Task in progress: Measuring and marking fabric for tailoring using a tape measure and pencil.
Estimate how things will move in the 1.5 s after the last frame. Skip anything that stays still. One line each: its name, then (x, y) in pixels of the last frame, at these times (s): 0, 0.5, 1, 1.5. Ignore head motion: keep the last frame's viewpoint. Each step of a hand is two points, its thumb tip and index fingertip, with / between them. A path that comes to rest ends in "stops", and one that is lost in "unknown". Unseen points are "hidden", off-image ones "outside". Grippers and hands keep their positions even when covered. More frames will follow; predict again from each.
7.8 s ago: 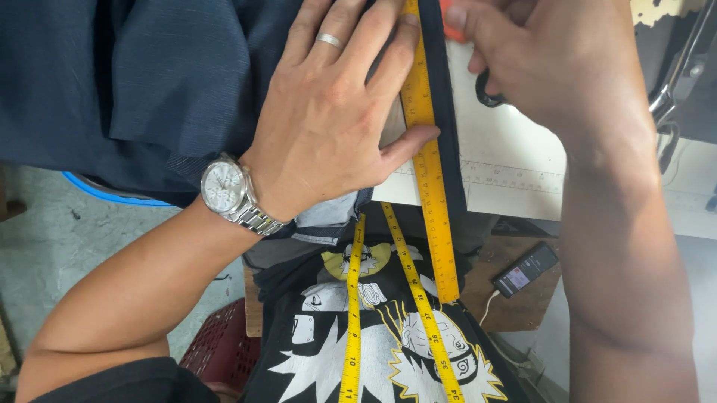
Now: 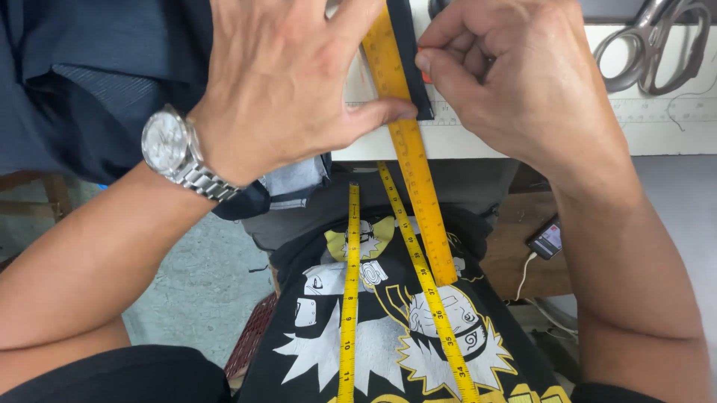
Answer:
orange tailor's chalk: (428, 69) (428, 76) (471, 244) outside
yellow ruler: hidden (410, 140) (418, 170) outside
navy fabric strip: (404, 34) (404, 34) (404, 34) (387, 46)
right hand: (434, 59)/(429, 67) (436, 68)/(435, 75) (478, 245)/(467, 241) outside

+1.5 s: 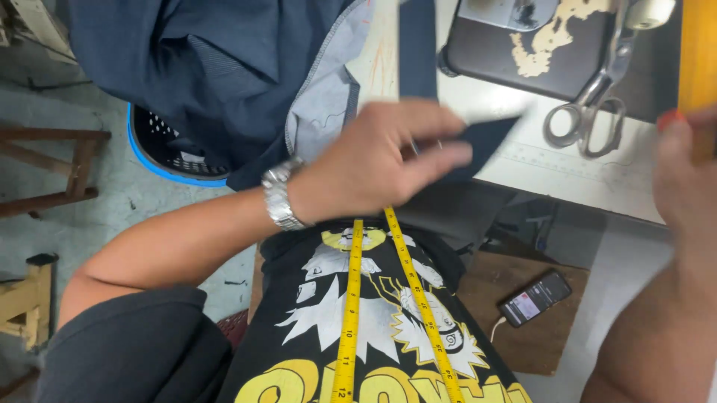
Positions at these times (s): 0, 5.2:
orange tailor's chalk: (669, 120) (680, 58)
yellow ruler: (700, 67) (691, 92)
navy fabric strip: (418, 56) (437, 8)
navy trousers: (218, 73) (326, 129)
left hand: (461, 156)/(460, 152) (395, 2)/(390, 14)
right hand: (682, 127)/(672, 130) (442, 71)/(446, 23)

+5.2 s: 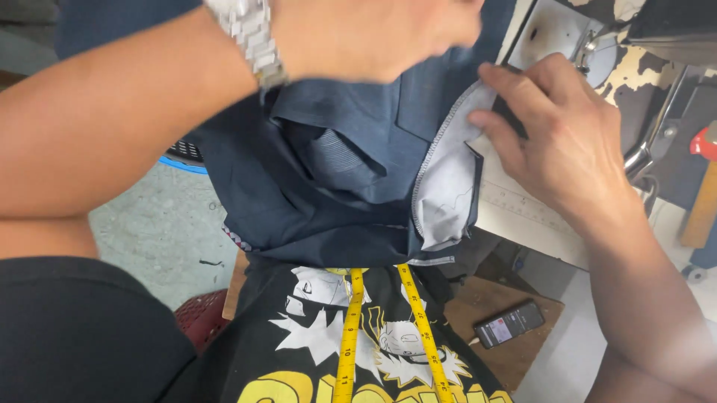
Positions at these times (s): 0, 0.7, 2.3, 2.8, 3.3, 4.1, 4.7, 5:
navy fabric strip: (484, 50) (484, 41) (482, 73) (476, 71) (467, 85) (485, 81) (492, 73) (490, 73)
navy trousers: (336, 140) (352, 119) (361, 89) (354, 102) (347, 124) (362, 74) stops
left hand: (444, 40)/(436, 52) (439, 24)/(426, 41) outside unknown
right hand: (475, 115)/(490, 67) (471, 109)/(489, 96) (474, 145)/(519, 154) (470, 147)/(506, 149) (456, 148)/(474, 123) (462, 155)/(486, 127) stops

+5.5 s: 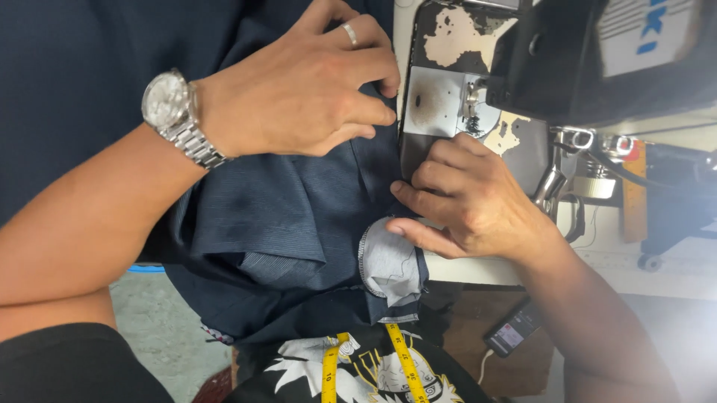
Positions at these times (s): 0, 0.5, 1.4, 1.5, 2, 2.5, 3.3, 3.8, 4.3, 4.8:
navy fabric strip: (379, 151) (381, 153) (380, 151) (381, 154) (368, 99) (355, 143) (364, 152) (359, 161) (362, 152) (357, 146)
navy trousers: (263, 190) (263, 199) (269, 191) (269, 197) (215, 154) (209, 192) (209, 182) (214, 190) (213, 188) (211, 183)
left hand: (370, 128)/(377, 115) (386, 116)/(365, 125) (378, 113)/(360, 124) (380, 116)/(361, 127) (386, 174)/(359, 178) (344, 221)/(350, 218) (335, 230)/(352, 225) (346, 230)/(354, 227) (367, 210)/(356, 222) (374, 207)/(373, 224)
right hand: (385, 225)/(397, 191) (389, 220)/(397, 189) (382, 221)/(401, 190) (385, 222)/(400, 189) (386, 215)/(400, 187) (390, 252)/(395, 258) (383, 291)/(400, 263) (369, 266)/(379, 241) (390, 221)/(405, 194) (460, 210)/(470, 193)

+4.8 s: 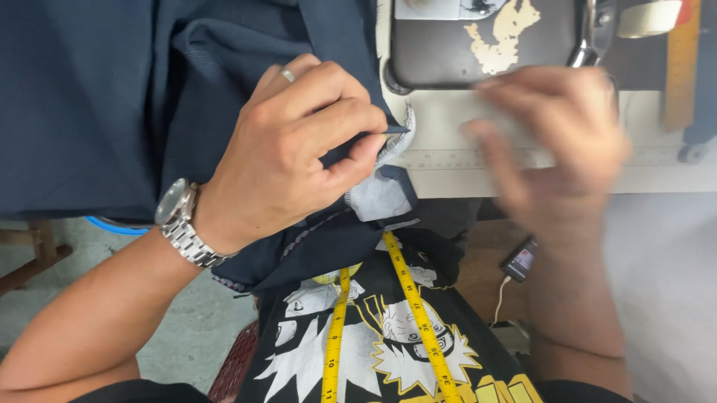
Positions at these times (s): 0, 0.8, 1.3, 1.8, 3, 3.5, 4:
navy fabric strip: (342, 39) (408, 57) (428, 65) (435, 92) (445, 110) stops
navy trousers: (179, 106) (279, 117) (296, 122) (239, 134) (254, 140) stops
green pencil: hidden outside hidden hidden (464, 109) (488, 110) (514, 111)
left hand: (371, 118)/(371, 136) (451, 140)/(442, 157) (444, 146)/(442, 152) (427, 123)/(422, 134) (428, 109)/(421, 111) (427, 118)/(409, 129) (429, 122)/(420, 122)
right hand: (472, 115)/(483, 93) outside outside (689, 204)/(683, 180) (488, 93)/(490, 133) unknown

